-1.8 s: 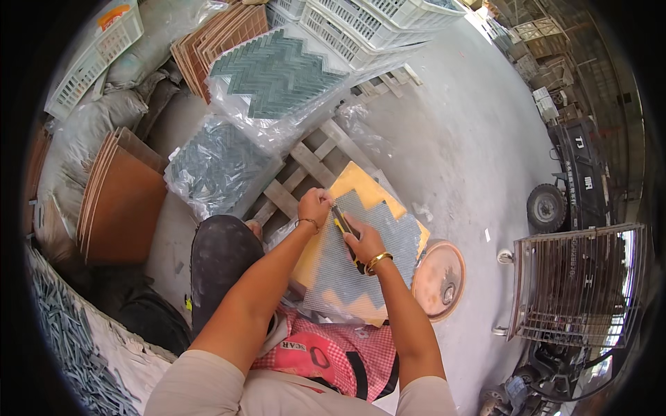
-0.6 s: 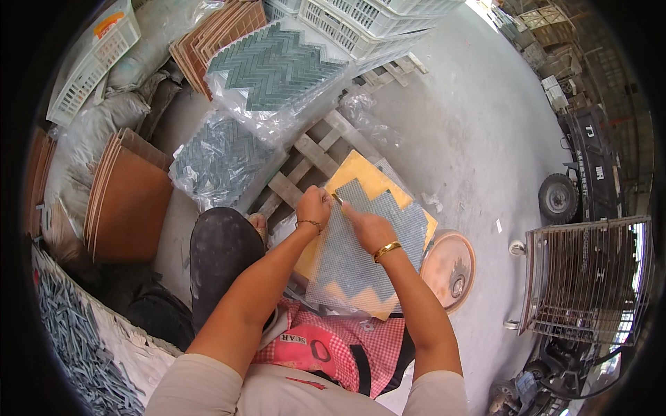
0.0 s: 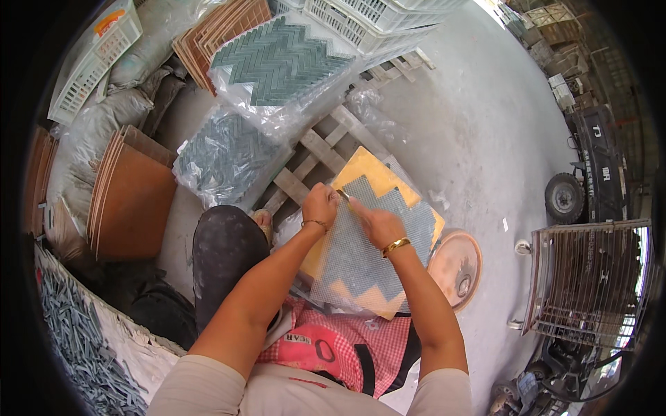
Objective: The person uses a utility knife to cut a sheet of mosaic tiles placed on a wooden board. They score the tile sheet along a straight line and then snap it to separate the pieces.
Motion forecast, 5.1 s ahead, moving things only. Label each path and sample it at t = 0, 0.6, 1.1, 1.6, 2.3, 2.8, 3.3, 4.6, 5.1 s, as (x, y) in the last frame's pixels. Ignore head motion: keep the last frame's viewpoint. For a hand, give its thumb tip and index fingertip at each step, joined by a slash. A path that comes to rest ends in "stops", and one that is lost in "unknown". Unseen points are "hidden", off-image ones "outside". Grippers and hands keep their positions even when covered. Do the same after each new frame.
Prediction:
yellow and black utility knife: (348, 201) (353, 216) (349, 213) (355, 217) (346, 215) (345, 222) (363, 235) (339, 215) (346, 233)
left hand: (335, 199)/(331, 198) (335, 198)/(331, 197) (332, 197)/(330, 196) (327, 197)/(325, 195) (326, 196)/(324, 196) (327, 196)/(324, 197) (323, 207)/(322, 204) (329, 215)/(324, 214) (327, 213)/(323, 212)
right hand: (363, 219)/(352, 201) (357, 227)/(355, 205) (350, 228)/(349, 206) (355, 230)/(356, 206) (358, 230)/(348, 208) (349, 236)/(347, 214) (363, 248)/(368, 224) (358, 235)/(343, 218) (352, 244)/(348, 220)

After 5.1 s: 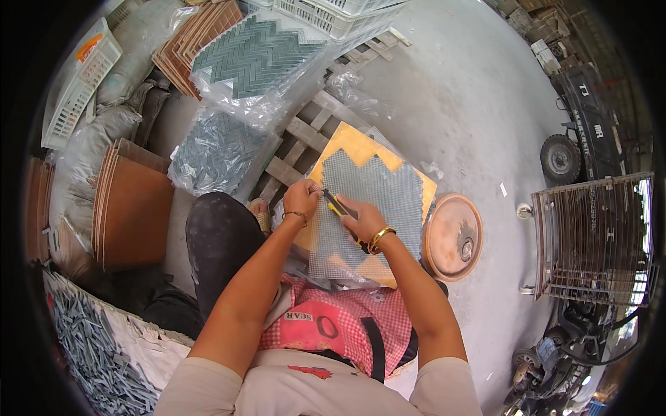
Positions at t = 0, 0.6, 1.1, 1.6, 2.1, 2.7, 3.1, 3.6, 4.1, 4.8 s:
yellow and black utility knife: (337, 206) (330, 210) (324, 203) (325, 205) (332, 218) (331, 220) (328, 214) (324, 220) (327, 221) (331, 225)
left hand: (317, 191)/(313, 191) (311, 190)/(310, 186) (311, 199)/(306, 199) (310, 201)/(304, 201) (309, 200)/(305, 198) (310, 198)/(309, 194) (308, 206)/(306, 203) stops
right hand: (343, 216)/(337, 193) (336, 221)/(331, 197) (339, 216)/(325, 200) (346, 220)/(329, 206) (339, 231)/(333, 209) (337, 231)/(334, 208) (338, 229)/(332, 206) (335, 230)/(325, 213) (337, 233)/(326, 215) (339, 234)/(328, 214)

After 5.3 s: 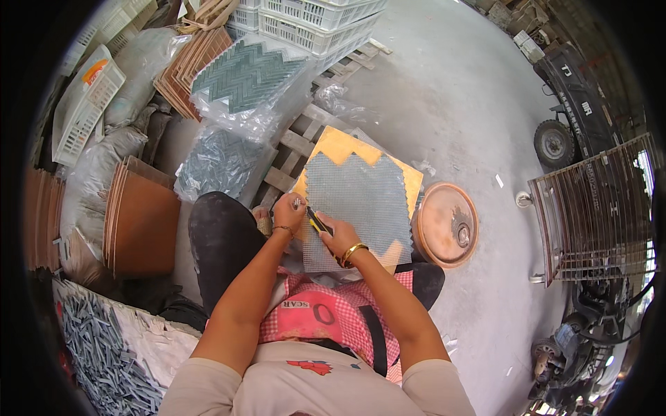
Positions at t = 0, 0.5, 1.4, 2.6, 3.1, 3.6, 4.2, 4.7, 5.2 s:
yellow and black utility knife: (318, 223) (321, 227) (326, 229) (322, 230) (314, 229) (325, 237) (320, 245) (350, 241) (317, 241)
left hand: (302, 205)/(302, 203) (301, 217)/(299, 214) (304, 221)/(301, 218) (303, 227)/(299, 224) (301, 229)/(298, 228) (303, 228)/(300, 227) (300, 230)/(298, 228) (302, 233)/(302, 231) (301, 237)/(298, 236)
right hand: (325, 233)/(319, 212) (328, 239)/(322, 217) (335, 239)/(324, 219) (333, 241)/(321, 223) (334, 240)/(314, 228) (335, 246)/(322, 226) (327, 253)/(318, 231) (352, 253)/(351, 229) (330, 250)/(316, 235)

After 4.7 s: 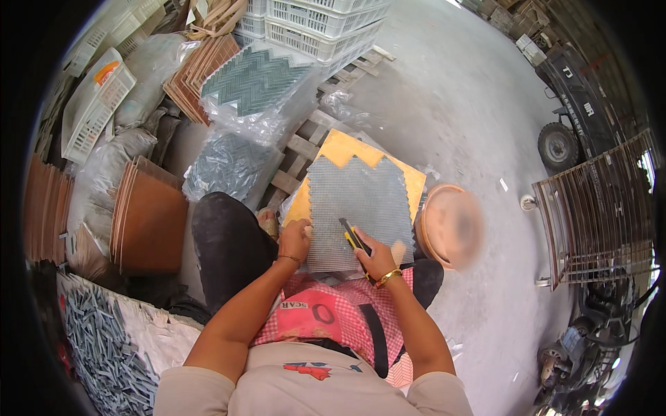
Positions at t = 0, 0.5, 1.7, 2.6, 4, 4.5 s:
yellow and black utility knife: (354, 239) (321, 239) (345, 204) (327, 209) (334, 221) (325, 216)
mesh-backed grey mosaic tile sheet: (359, 212) (359, 212) (375, 193) (373, 194) stops
left hand: (307, 232)/(307, 230) (306, 236)/(302, 235) (317, 194)/(318, 193) (314, 197)/(314, 195) (309, 198)/(310, 195) (310, 208)/(308, 205)
right hand: (355, 251)/(355, 227) (334, 248)/(320, 233) (346, 218)/(347, 195) (329, 221)/(330, 201) (337, 230)/(336, 209) (331, 228)/(327, 208)

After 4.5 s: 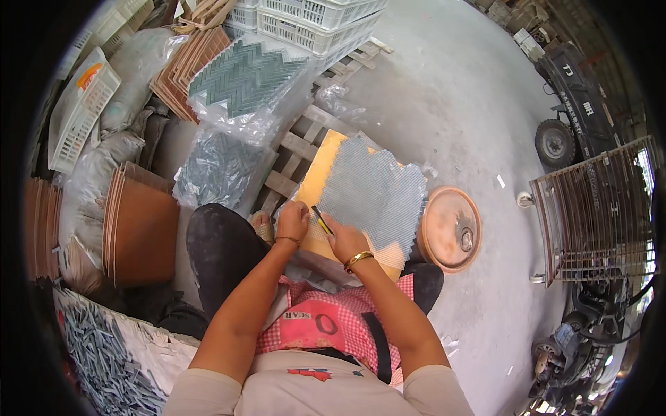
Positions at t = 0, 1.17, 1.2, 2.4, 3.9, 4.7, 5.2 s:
yellow and black utility knife: (324, 223) (321, 219) (322, 219) (341, 227) (365, 230) (388, 168) (381, 208)
mesh-backed grey mosaic tile sheet: (370, 202) (371, 202) (371, 202) (373, 202) (368, 202) (359, 199) (363, 227)
left hand: (308, 214)/(305, 211) (306, 213)/(306, 213) (306, 213)/(306, 212) (307, 215)/(304, 214) (306, 223)/(303, 220) (299, 212)/(298, 211) (309, 179)/(308, 178)
right hand: (330, 235)/(325, 214) (336, 236)/(325, 217) (336, 235)/(326, 217) (339, 242)/(341, 219) (362, 243)/(370, 219) (394, 180)/(398, 173) (382, 222)/(390, 205)

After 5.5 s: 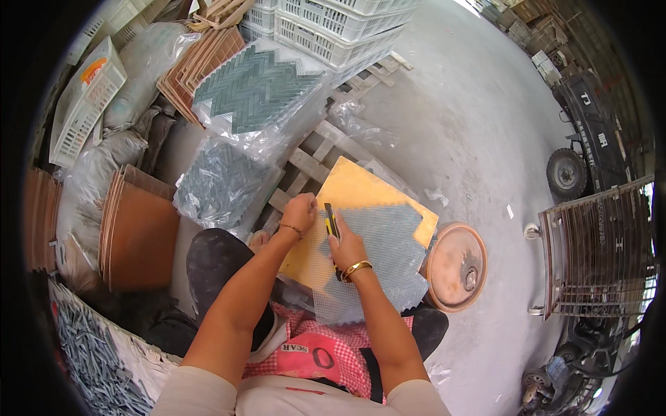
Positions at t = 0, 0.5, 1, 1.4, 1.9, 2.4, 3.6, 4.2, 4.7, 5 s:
yellow and black utility knife: (332, 224) (327, 224) (329, 216) (330, 218) (347, 226) (362, 237) (340, 248) (328, 258) (324, 261) (360, 276)
left hand: (314, 207)/(313, 205) (317, 207)/(315, 205) (315, 208)/(315, 206) (313, 208)/(311, 206) (311, 208)/(311, 206) (329, 225)/(323, 222) (329, 224)/(328, 223) (327, 221)/(327, 223) (328, 221)/(328, 220) (315, 232)/(315, 226)
right hand: (332, 237)/(339, 212) (330, 238)/(334, 214) (345, 232)/(331, 212) (353, 233)/(332, 216) (364, 239)/(346, 223) (368, 247)/(358, 222) (340, 260)/(346, 234) (328, 270)/(336, 244) (325, 276)/(333, 251) (354, 287)/(364, 262)

